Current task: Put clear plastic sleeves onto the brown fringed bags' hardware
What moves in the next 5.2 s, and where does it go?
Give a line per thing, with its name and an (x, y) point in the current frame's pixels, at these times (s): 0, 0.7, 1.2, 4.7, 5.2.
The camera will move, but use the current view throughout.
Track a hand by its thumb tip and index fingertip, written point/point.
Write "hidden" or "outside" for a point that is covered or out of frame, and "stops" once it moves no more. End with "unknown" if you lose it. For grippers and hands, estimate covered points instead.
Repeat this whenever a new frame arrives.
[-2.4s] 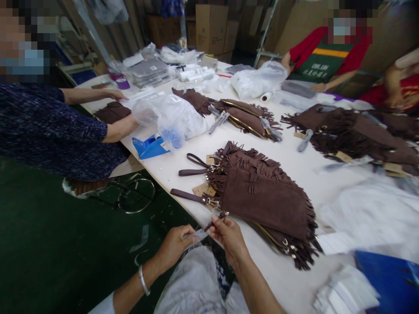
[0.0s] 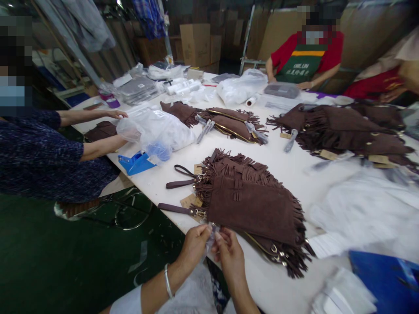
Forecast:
clear plastic sleeve: (211, 237) (210, 238) (207, 244) (204, 246) (204, 246)
brown wrist strap with metal clasp: (211, 236) (210, 237) (207, 245) (203, 248) (204, 248)
left hand: (214, 226)/(213, 239) (212, 227)/(213, 227) (212, 227)/(210, 227) (214, 229)/(212, 231) (209, 229)/(210, 227)
right hand: (218, 234)/(219, 228) (218, 226)/(216, 229) (216, 231)/(217, 232) (280, 295)/(274, 283) (214, 229)/(206, 229)

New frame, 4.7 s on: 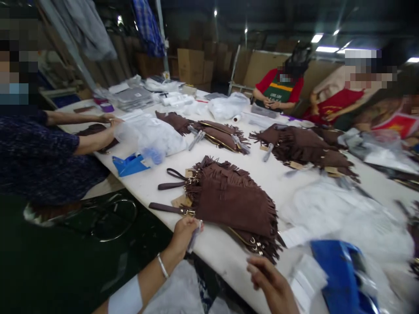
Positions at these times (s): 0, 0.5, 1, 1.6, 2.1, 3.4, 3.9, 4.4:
clear plastic sleeve: (194, 237) (195, 238) (195, 239) (200, 236) (200, 238) (202, 233) (203, 237) (205, 237)
brown wrist strap with metal clasp: (194, 239) (195, 240) (196, 241) (200, 237) (200, 238) (202, 234) (204, 238) (205, 238)
right hand: (256, 272)/(252, 266) (204, 222)/(197, 223) (206, 220)/(201, 218) (209, 221)/(206, 214) (208, 222)/(206, 225) (207, 229)/(204, 225) (205, 227)/(208, 229) (204, 228)/(209, 231)

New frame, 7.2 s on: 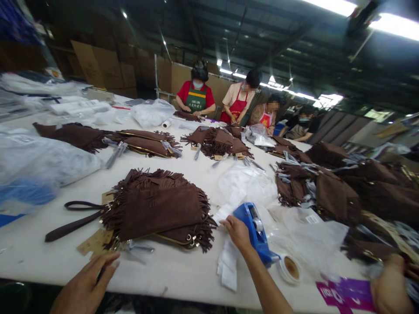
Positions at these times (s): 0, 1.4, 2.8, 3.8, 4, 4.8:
brown wrist strap with metal clasp: (71, 228) (71, 228) outside (65, 312) (59, 307) (66, 302)
right hand: (224, 219)/(227, 228) (140, 267)/(149, 278) outside outside outside (59, 310)/(77, 311)

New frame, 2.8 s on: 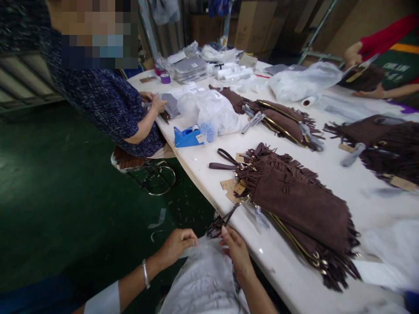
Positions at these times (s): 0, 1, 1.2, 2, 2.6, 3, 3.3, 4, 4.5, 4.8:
clear plastic sleeve: (204, 245) (204, 232) (206, 231) (202, 229) (204, 230) (213, 231) (219, 230) (209, 232) (234, 221) (242, 215)
brown wrist strap with metal clasp: (223, 223) (231, 225) (231, 220) (230, 219) (231, 219) (231, 218) (232, 217) (224, 221) (235, 221) (241, 217)
left hand: (199, 242)/(196, 246) (203, 225)/(202, 235) (203, 226)/(203, 235) (199, 230)/(207, 229) (202, 232)/(210, 230) (209, 227)/(210, 235) (219, 229)/(219, 231) (212, 227)/(210, 236) (238, 210)/(238, 219) (243, 205)/(244, 214)
right hand: (224, 230)/(222, 230) (225, 225)/(224, 226) (228, 223)/(226, 227) (226, 219)/(228, 227) (226, 219)/(229, 229) (228, 220)/(230, 232) (229, 219)/(231, 230) (244, 207)/(240, 211) (245, 210)/(242, 214) (248, 212)/(242, 214)

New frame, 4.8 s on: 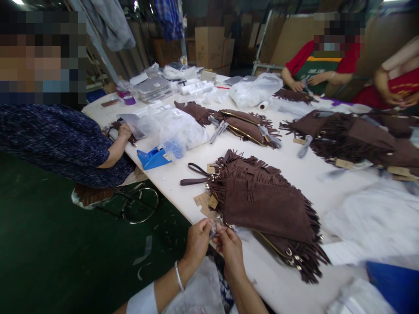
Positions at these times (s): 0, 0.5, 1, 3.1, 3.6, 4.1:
clear plastic sleeve: (213, 231) (218, 228) (216, 226) hidden hidden (216, 260)
brown wrist strap with metal clasp: (213, 234) (217, 231) (215, 230) hidden hidden (215, 266)
left hand: (212, 221)/(217, 228) (216, 215)/(219, 218) (214, 219)/(214, 214) unknown
right hand: (219, 226)/(216, 229) (218, 231)/(217, 229) (221, 224)/(219, 229) (301, 281)/(286, 271) outside outside/(354, 310)

